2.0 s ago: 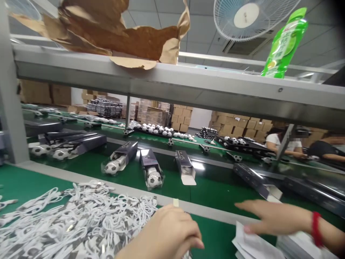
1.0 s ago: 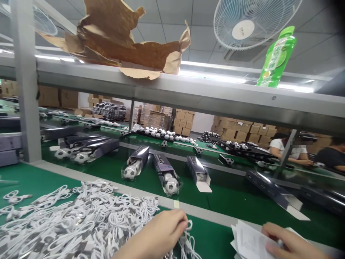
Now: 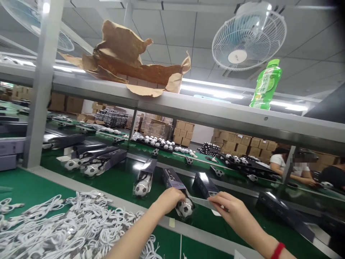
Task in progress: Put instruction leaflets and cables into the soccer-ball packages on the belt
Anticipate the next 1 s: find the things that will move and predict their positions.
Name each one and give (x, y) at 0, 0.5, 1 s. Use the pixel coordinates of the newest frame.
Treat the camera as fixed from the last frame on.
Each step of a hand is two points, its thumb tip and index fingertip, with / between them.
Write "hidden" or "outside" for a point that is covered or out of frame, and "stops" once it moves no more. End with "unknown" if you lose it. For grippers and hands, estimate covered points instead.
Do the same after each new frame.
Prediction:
coiled white USB cable: (187, 212) (188, 200) hidden
left hand: (179, 200)/(186, 204) (180, 201)/(191, 199) outside

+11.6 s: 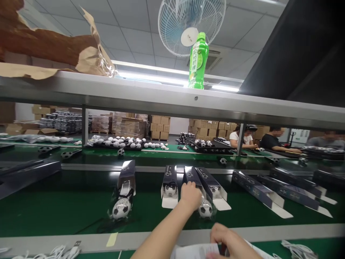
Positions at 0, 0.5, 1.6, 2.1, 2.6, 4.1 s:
white instruction leaflet: (197, 253) (202, 239) hidden hidden hidden hidden
white instruction leaflet: hidden (179, 254) outside outside (238, 202) hidden
left hand: (200, 193)/(197, 194) (175, 193)/(177, 192) unknown
right hand: (207, 258)/(211, 258) (212, 232)/(213, 232) outside/(192, 253) outside (249, 201)/(241, 195) outside/(187, 247)

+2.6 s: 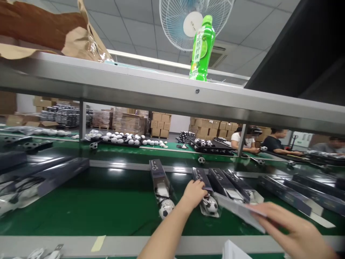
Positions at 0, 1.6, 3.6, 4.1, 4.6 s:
left hand: (203, 194)/(205, 195) outside unknown
right hand: (251, 212)/(242, 203) outside outside/(174, 258) unknown

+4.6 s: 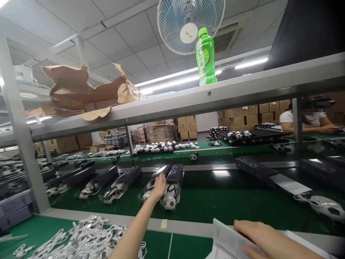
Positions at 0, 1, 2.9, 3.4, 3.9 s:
white instruction leaflet: hidden (179, 182) (216, 175) (224, 185) (236, 187)
white instruction leaflet: hidden (173, 202) hidden hidden (187, 242)
left hand: (164, 178)/(164, 174) (159, 174)/(179, 182) unknown

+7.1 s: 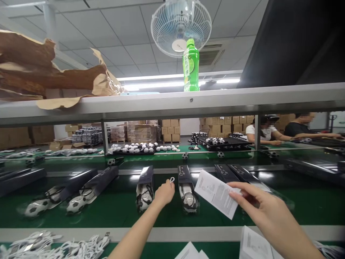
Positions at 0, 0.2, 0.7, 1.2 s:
coiled white USB cable: (171, 181) (156, 184) hidden hidden
white instruction leaflet: (217, 194) (210, 199) (203, 202) (216, 178)
white instruction leaflet: hidden hidden (205, 217) (178, 194)
left hand: (171, 183)/(170, 187) (156, 186)/(154, 187) (159, 185)/(159, 184) (173, 193)/(179, 190)
right hand: (230, 192)/(225, 191) (224, 196)/(219, 194) (218, 200)/(215, 203) (226, 182)/(225, 186)

